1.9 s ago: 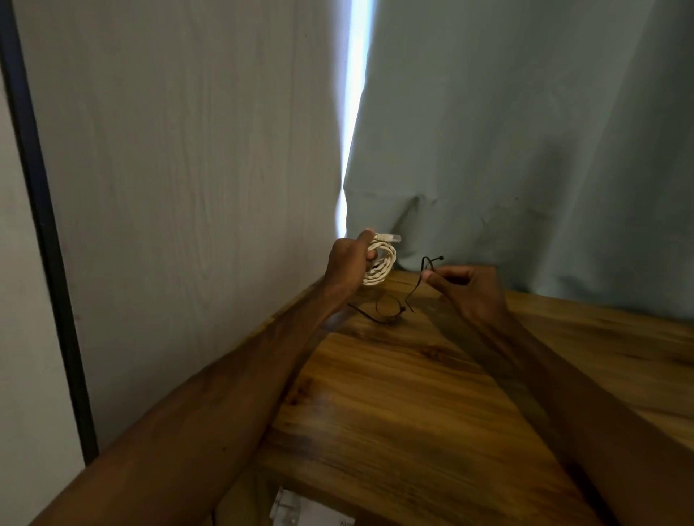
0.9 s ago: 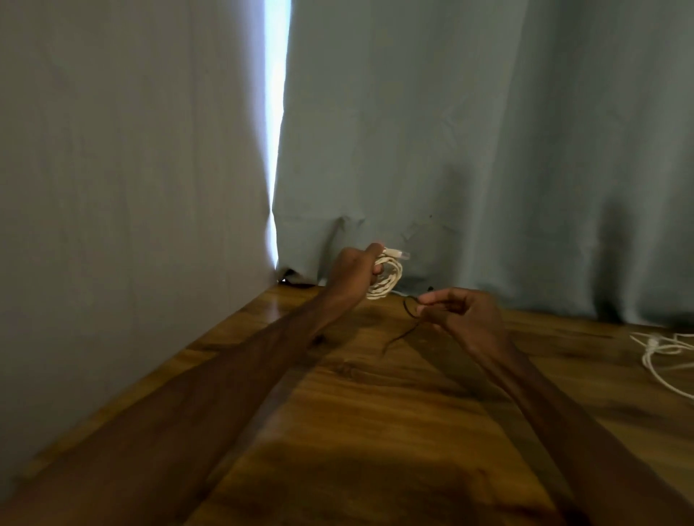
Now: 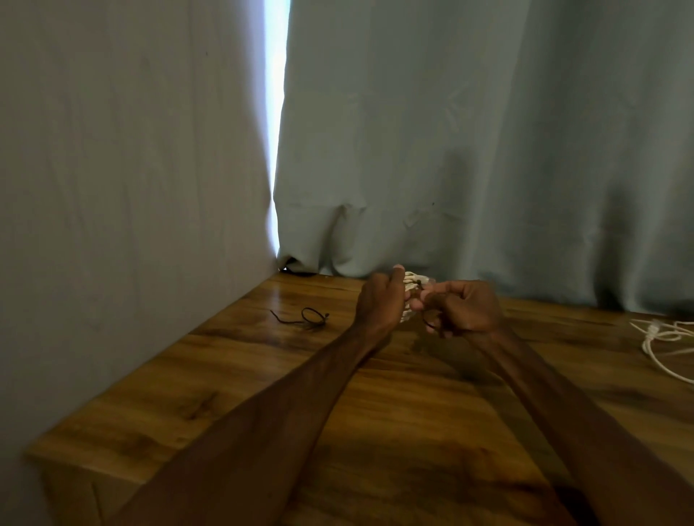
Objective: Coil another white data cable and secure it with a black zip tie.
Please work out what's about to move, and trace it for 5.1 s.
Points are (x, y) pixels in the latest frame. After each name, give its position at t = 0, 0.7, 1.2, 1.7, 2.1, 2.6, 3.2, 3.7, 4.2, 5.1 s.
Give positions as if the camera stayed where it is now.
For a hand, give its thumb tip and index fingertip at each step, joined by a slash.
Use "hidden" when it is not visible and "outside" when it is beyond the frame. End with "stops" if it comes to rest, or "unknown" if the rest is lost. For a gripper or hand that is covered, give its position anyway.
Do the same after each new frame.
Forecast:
coiled white braided data cable: (411, 293) (431, 291) (426, 290) (428, 284) (426, 282) (416, 280) (410, 308) (449, 314) (462, 315) (469, 327)
black zip tie: (424, 314) (437, 340) (420, 342) (412, 316) (409, 310) (413, 292) (434, 269) (458, 274) (463, 284) (463, 302)
left hand: (400, 261)/(410, 288) (421, 270)/(437, 291) (421, 270)/(431, 285) (419, 266)/(433, 276) (420, 264)/(429, 278) (404, 258)/(416, 272) (411, 279)/(409, 303) (461, 280)/(449, 306) (455, 276)/(451, 304) (451, 280)/(447, 300)
right hand: (426, 295)/(420, 297) (420, 299)/(420, 303) (415, 310)/(415, 298) (417, 300)/(426, 286) (421, 302)/(421, 288) (424, 309)/(415, 301) (436, 271)/(424, 274) (464, 256)/(459, 256) (462, 264)/(459, 273) (463, 303)/(450, 309)

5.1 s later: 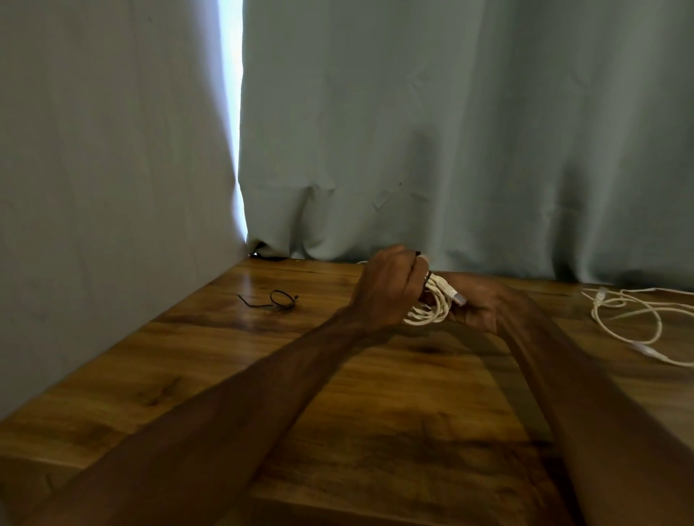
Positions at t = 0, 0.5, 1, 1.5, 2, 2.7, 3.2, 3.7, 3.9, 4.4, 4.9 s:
coiled white braided data cable: (432, 300) (388, 254) (379, 276) (402, 296) (415, 297) (433, 299) (436, 307) (420, 300) (396, 288) (388, 286) (382, 286)
black zip tie: (426, 278) (376, 246) (375, 259) (402, 258) (414, 261) (428, 269) (428, 281) (412, 283) (387, 275) (382, 270) (379, 266)
left hand: (414, 256)/(412, 275) (359, 233)/(365, 254) (353, 236)/(356, 258) (390, 255)/(386, 275) (406, 255)/(403, 279) (420, 256)/(412, 270) (426, 263)/(416, 274) (405, 261)/(401, 271) (377, 243)/(375, 270) (362, 241)/(367, 262) (360, 244)/(364, 268)
right hand: (427, 278)/(415, 285) (380, 278)/(368, 283) (386, 251)/(379, 265) (405, 253)/(401, 246) (418, 249)/(416, 249) (440, 284)/(430, 286) (442, 292)/(430, 296) (429, 291)/(426, 293) (428, 234)/(423, 251) (388, 276)/(386, 290) (387, 261)/(388, 272)

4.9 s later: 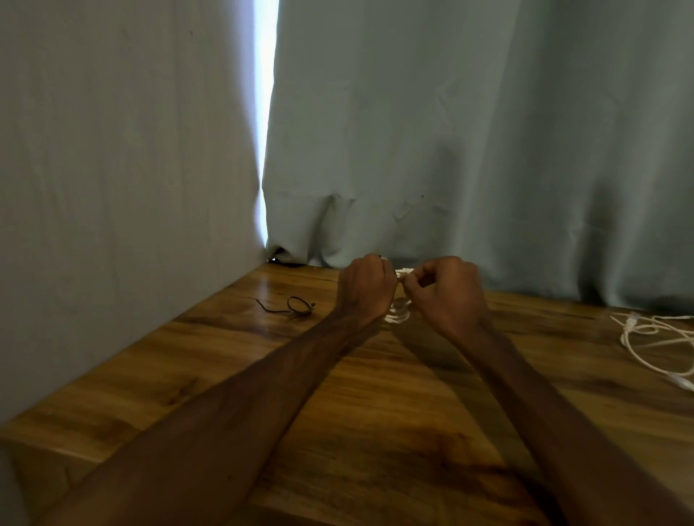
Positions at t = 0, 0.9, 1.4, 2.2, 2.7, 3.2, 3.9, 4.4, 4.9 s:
coiled white braided data cable: (400, 298) (399, 308) (406, 310) (418, 311) (419, 305) stops
black zip tie: (398, 278) (402, 280) (400, 274) (424, 270) (432, 276) (427, 274) (425, 275) (426, 276) (430, 283)
left hand: (380, 254)/(382, 279) (384, 258)/(384, 282) (396, 267)/(395, 293) (423, 267)/(422, 294) (430, 266)/(430, 272) (422, 265)/(421, 271) (421, 265)/(422, 270) (424, 263)/(421, 270) (430, 267)/(427, 271)
right hand: (406, 273)/(408, 284) (409, 285)/(403, 278) (402, 279)/(405, 274) (429, 268)/(429, 265) (436, 269)/(434, 264) (433, 265)/(440, 266) (434, 270)/(433, 265) (432, 273)/(432, 266) (436, 273)/(438, 267)

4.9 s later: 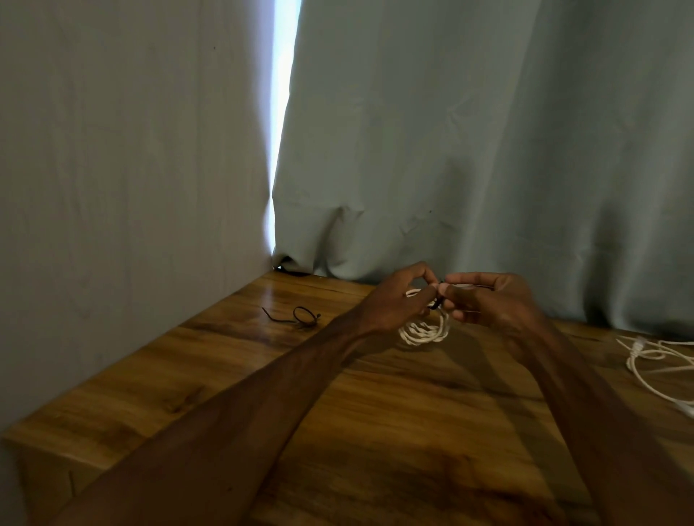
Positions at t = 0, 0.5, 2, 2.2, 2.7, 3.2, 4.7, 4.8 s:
coiled white braided data cable: (424, 321) (424, 322) (437, 329) (444, 335) (450, 337) (443, 329) (439, 317) (440, 317)
black zip tie: (437, 299) (439, 302) (452, 304) (456, 302) (464, 304) (458, 297) (452, 290) (452, 290)
left hand: (438, 284)/(434, 287) (439, 290)/(439, 292) (443, 308)/(445, 315) (453, 313)/(450, 322) (462, 311)/(452, 318) (455, 308)/(451, 324) (445, 295)/(449, 307) (447, 296)/(447, 309)
right hand: (444, 290)/(446, 284) (453, 290)/(449, 287) (470, 280)/(462, 283) (468, 281)/(463, 282) (474, 279)/(470, 282) (475, 272)/(468, 276) (459, 289)/(459, 276) (457, 290)/(458, 277)

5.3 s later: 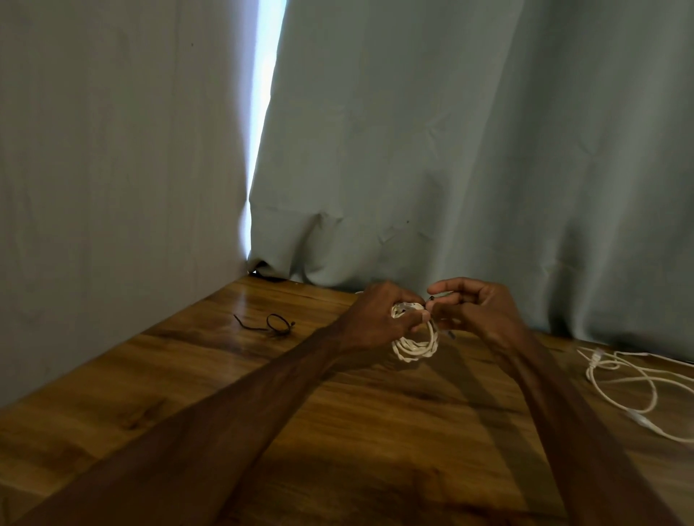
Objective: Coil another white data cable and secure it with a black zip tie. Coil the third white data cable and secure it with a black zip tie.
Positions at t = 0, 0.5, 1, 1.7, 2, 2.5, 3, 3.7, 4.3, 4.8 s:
coiled white braided data cable: (414, 333) (412, 333) (410, 334) (406, 337) (406, 338) (405, 341) (408, 342) (418, 331) (543, 415) outside
black zip tie: (429, 304) (424, 303) (420, 306) (416, 309) (417, 312) (418, 313) (419, 315) (419, 306) (547, 392) outside
left hand: (426, 310)/(424, 325) (420, 310)/(416, 326) (420, 313)/(412, 329) (417, 313)/(407, 333) (418, 315)/(408, 333) (418, 320)/(405, 338) (423, 322)/(411, 339) (415, 305)/(414, 316) (437, 336)/(435, 364) (598, 458)/(576, 436)
right hand: (433, 308)/(432, 293) (432, 303)/(429, 295) (426, 308)/(423, 297) (424, 311)/(420, 300) (424, 315)/(421, 304) (423, 318)/(420, 308) (424, 323)/(424, 311) (423, 324)/(424, 318) (556, 403)/(562, 408) outside

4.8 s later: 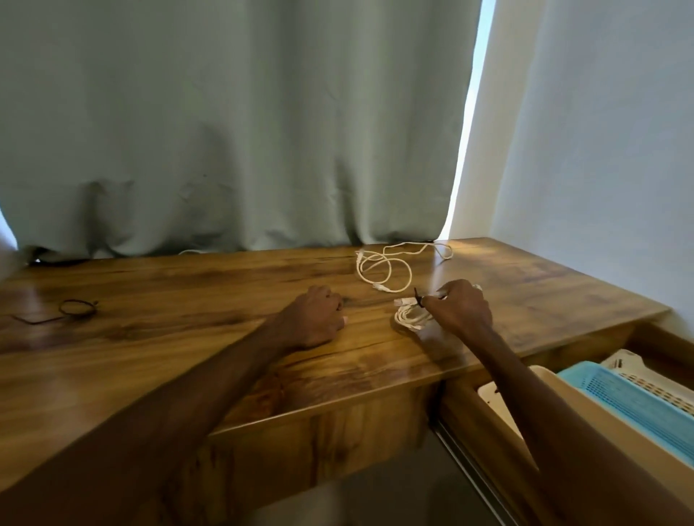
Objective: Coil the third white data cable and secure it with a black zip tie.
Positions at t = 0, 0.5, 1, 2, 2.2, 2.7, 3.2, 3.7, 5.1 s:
coiled white braided data cable: (413, 313) (427, 315) (432, 308) (432, 308) (432, 308) (432, 308) (432, 308) (432, 308) hidden
black zip tie: (419, 298) hidden hidden (439, 300) (439, 300) (439, 300) (439, 300) (439, 300) hidden
smooth white data cable: (393, 266) (393, 266) (393, 266) (381, 264) (353, 270) (335, 271) (304, 273) (287, 268) (272, 269)
left hand: (345, 318)/(339, 310) (345, 313)/(346, 305) (334, 312)/(340, 306) (267, 292)/(269, 292) (278, 276)/(277, 269) (251, 260)/(258, 280) (178, 235)/(199, 240) (212, 237)/(204, 251) (205, 253)/(211, 246)
right hand: (420, 295)/(435, 307) (435, 297)/(450, 298) (423, 315)/(431, 312) (344, 267)/(353, 261) (289, 265)/(284, 263) (285, 239)/(280, 242) (290, 287)/(267, 278) (266, 248)/(266, 233) (225, 273)/(219, 289)

